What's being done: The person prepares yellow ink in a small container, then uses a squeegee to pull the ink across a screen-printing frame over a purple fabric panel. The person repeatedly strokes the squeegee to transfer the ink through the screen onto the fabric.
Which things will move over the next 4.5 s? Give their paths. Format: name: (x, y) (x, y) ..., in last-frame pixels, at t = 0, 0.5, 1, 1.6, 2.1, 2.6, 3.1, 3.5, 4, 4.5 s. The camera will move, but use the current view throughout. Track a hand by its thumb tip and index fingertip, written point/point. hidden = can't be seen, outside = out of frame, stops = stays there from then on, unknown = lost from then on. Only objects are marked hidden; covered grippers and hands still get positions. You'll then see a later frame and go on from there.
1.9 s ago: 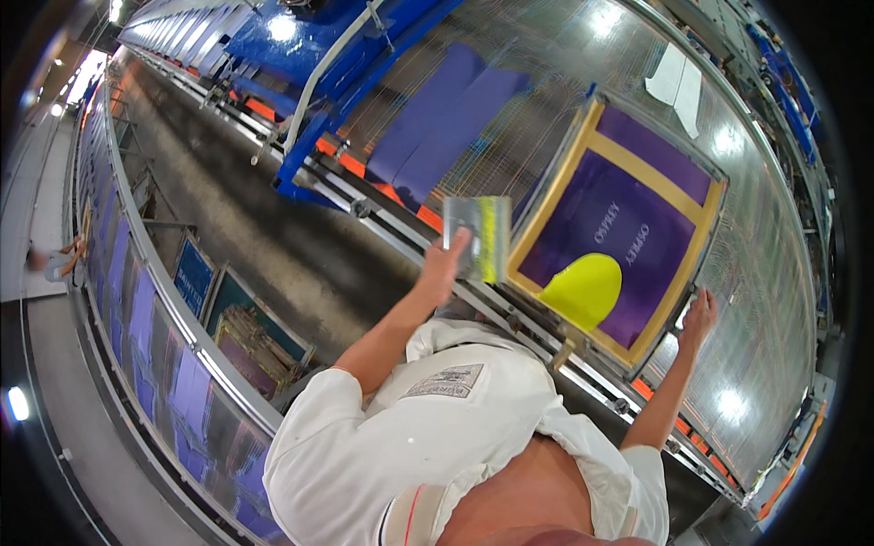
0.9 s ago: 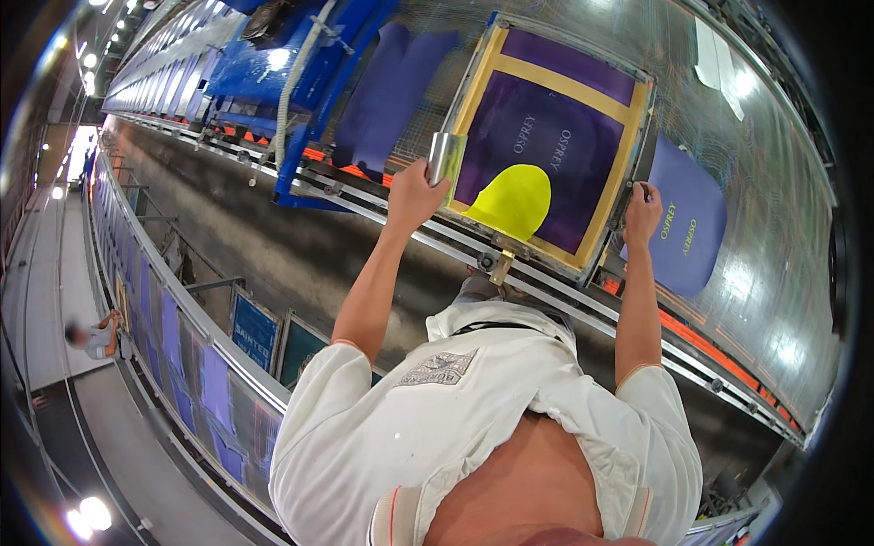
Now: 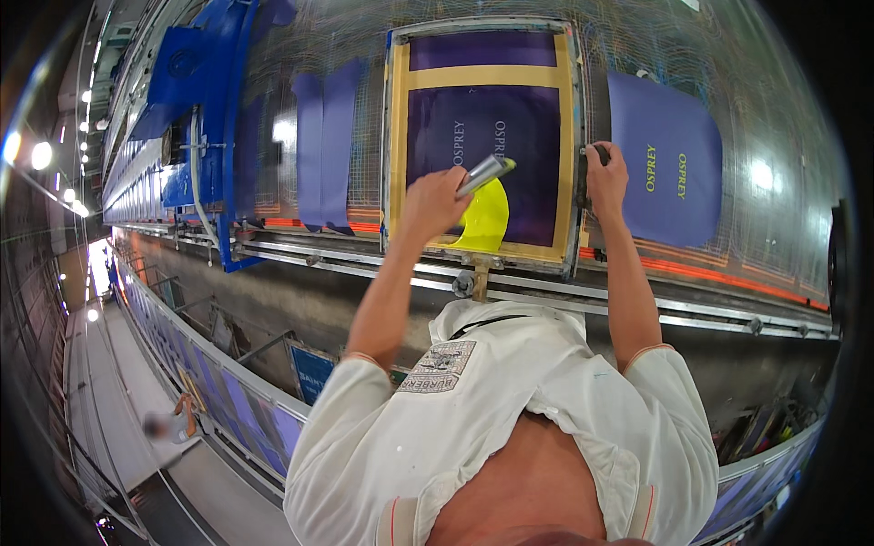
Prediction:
metal-handled squeegee: (482, 176) (499, 212) (483, 220) (486, 213) (479, 246) (489, 112) (488, 191) (490, 213) (491, 96) (494, 106)
left hand: (467, 195)/(457, 187) (492, 199)/(504, 207) (457, 222)/(466, 207) (469, 216)/(474, 206) (463, 249)/(466, 235) (474, 122)/(476, 107) (466, 195)/(476, 187) (465, 222)/(466, 208) (474, 110)/(465, 99) (479, 110)/(471, 103)
right hand: (591, 147)/(595, 147) (595, 140)/(603, 140) (597, 141)/(603, 141) (597, 140)/(602, 141) (602, 139)/(606, 142) (602, 144)/(605, 149) (604, 144)/(608, 148) (605, 143)/(606, 146) (504, 103)/(512, 91) (516, 113)/(517, 105)

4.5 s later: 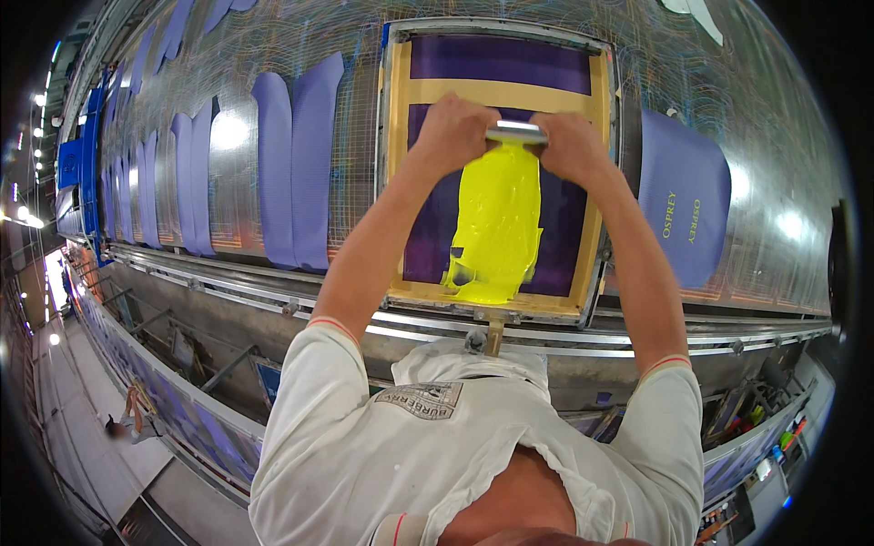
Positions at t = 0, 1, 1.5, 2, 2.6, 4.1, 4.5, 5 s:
metal-handled squeegee: (513, 134) (515, 117) (507, 227) (510, 256) (310, 230) (293, 233) (287, 233) (285, 237)
screen-printing frame with purple mesh: (497, 169) (497, 169) (497, 169) (498, 165) (323, 159) stops
left hand: (494, 137)/(486, 129) (494, 131)/(485, 117) (481, 228)/(483, 219) (481, 259)/(485, 247) (301, 235)/(297, 227) (288, 240)/(282, 231) (285, 240)/(278, 232) (282, 245)/(275, 235)
right hand: (538, 144)/(540, 135) (536, 134)/(541, 121) (533, 231)/(531, 226) (627, 179)/(629, 186) (417, 151)/(429, 160) (519, 245)/(546, 229) (530, 248)/(550, 230) (555, 302)/(562, 296)

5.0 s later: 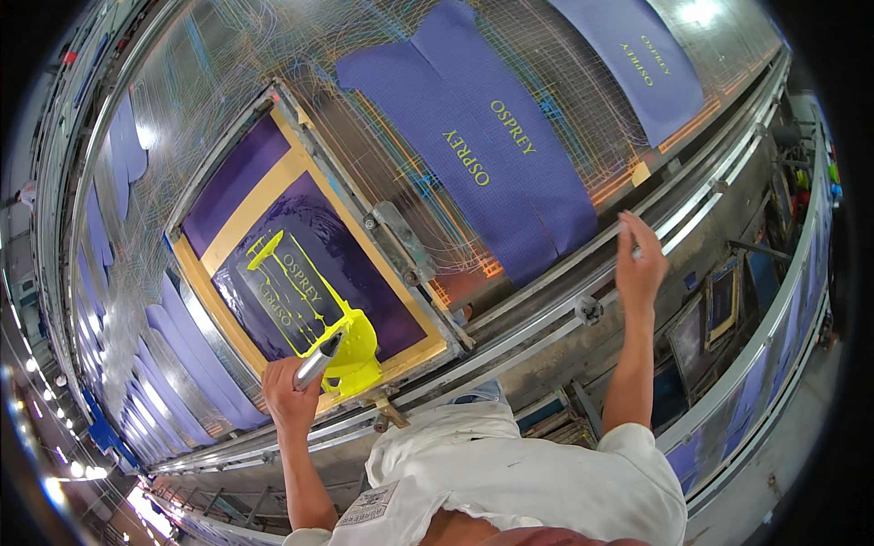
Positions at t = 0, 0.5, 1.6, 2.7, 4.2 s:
metal-handled squeegee: (317, 362) (317, 370) (315, 383) (349, 371) (299, 285)
left hand: (320, 370)/(305, 365) (317, 381)/(306, 367) (317, 388)/(303, 378) (335, 392)/(325, 382) (290, 301)/(280, 303)
right hand: (616, 226)/(616, 217) (625, 237)/(621, 235) (624, 247)/(622, 251) (409, 192)/(415, 175) (321, 277)/(313, 271)

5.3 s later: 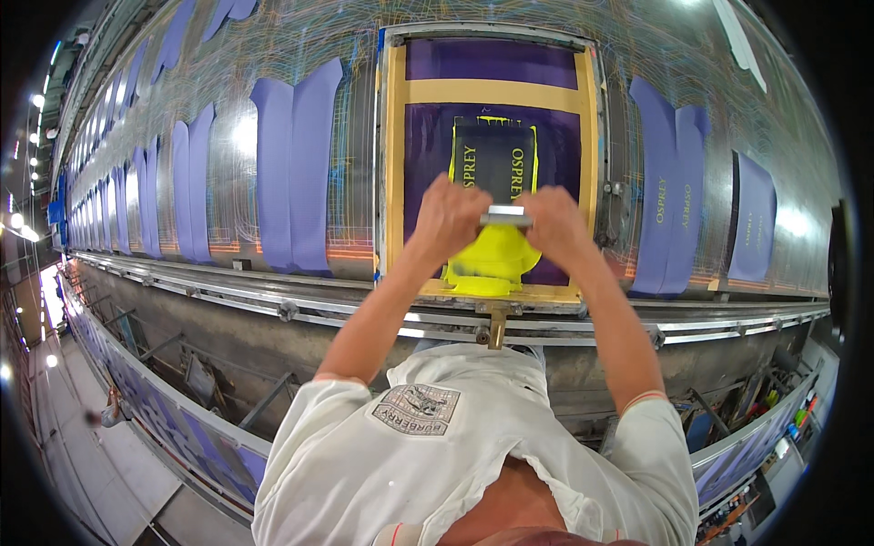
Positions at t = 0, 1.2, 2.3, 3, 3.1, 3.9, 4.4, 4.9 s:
metal-handled squeegee: (505, 216) (302, 232) (295, 133) (308, 219) (310, 172) (310, 240) (298, 245) (198, 234)
screen-printing frame with purple mesh: (492, 164) (322, 158) (307, 167) (307, 167) (307, 167) (307, 167) (328, 168) (207, 179)
left hand: (480, 216)/(481, 209) (294, 240)/(287, 232) (291, 148)/(281, 138) (293, 220)/(285, 216) (295, 181)/(286, 175) (297, 240)/(291, 232) (278, 247)/(277, 240) (195, 241)/(188, 236)
right hand: (525, 218)/(523, 210) (412, 146)/(424, 157) (306, 135)/(320, 113) (325, 223)/(323, 214) (328, 180)/(327, 170) (316, 250)/(317, 226) (416, 144)/(437, 154) (244, 168)/(258, 172)

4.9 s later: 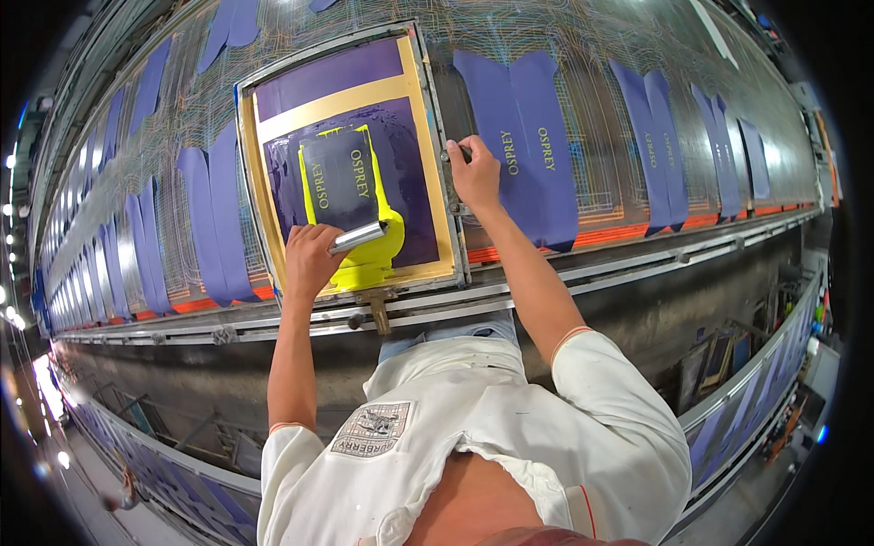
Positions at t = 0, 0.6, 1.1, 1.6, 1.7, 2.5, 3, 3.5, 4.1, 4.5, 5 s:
metal-handled squeegee: (356, 238) (349, 221) (338, 140) (347, 201) (341, 160) (360, 237) (330, 246) (248, 268) (240, 302) (229, 221) (224, 200)
screen-printing frame with purple mesh: (350, 171) (340, 180) (340, 180) (340, 180) (340, 180) (340, 180) (342, 167) (247, 204) (239, 214) (223, 214) (223, 214)
left hand: (349, 249)/(341, 240) (337, 230)/(324, 221) (329, 156)/(318, 147) (333, 211)/(324, 201) (330, 176)/(319, 166) (336, 250)/(333, 238) (308, 257)/(304, 242) (241, 280)/(233, 272) (230, 310)/(223, 300) (220, 234)/(213, 222) (221, 214)/(213, 206)
right hand: (451, 142)/(462, 151) (450, 153)/(461, 159) (354, 148)/(357, 136) (366, 204)/(363, 193) (358, 167)/(359, 157) (381, 201)/(386, 176) (445, 121)/(463, 129) (310, 169)/(325, 176) (298, 178)/(311, 181) (267, 179)/(283, 168) (234, 206)/(233, 198)

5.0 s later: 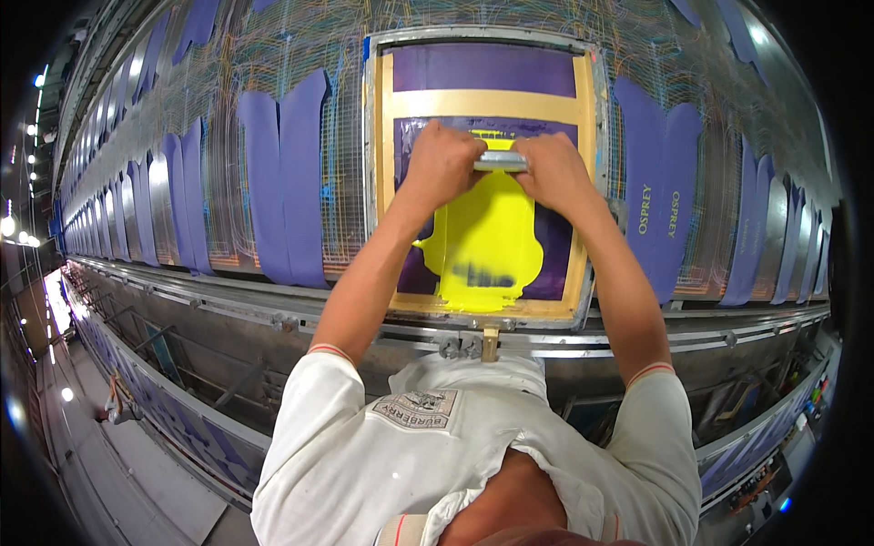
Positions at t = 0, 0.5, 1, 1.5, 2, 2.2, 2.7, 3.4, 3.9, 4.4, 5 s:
metal-handled squeegee: (498, 161) (499, 148) (496, 225) (496, 263) (311, 244) (293, 240) (302, 250) (300, 184) (295, 146) (302, 219) (301, 255)
screen-printing frame with purple mesh: (482, 175) (482, 175) (482, 175) (486, 177) (320, 172) (305, 172) (308, 178) (308, 178) (308, 178) (308, 178) (329, 175)
left hand: (480, 176)/(474, 162) (479, 161)/(471, 149) (471, 229)/(471, 217) (462, 270)/(468, 256) (303, 253)/(298, 244) (283, 246)/(278, 241) (290, 257)/(283, 248) (290, 199)/(283, 189) (285, 162)/(278, 152) (288, 225)/(283, 218) (285, 260)/(281, 248)
right hand: (518, 177)/(520, 165) (519, 161)/(519, 149) (516, 233)/(516, 221) (619, 181)/(622, 187) (429, 166)/(442, 168) (398, 166)/(412, 169) (413, 169)/(427, 174) (316, 194)/(313, 183) (312, 160)/(312, 145) (316, 227)/(311, 213) (408, 161)/(427, 167)

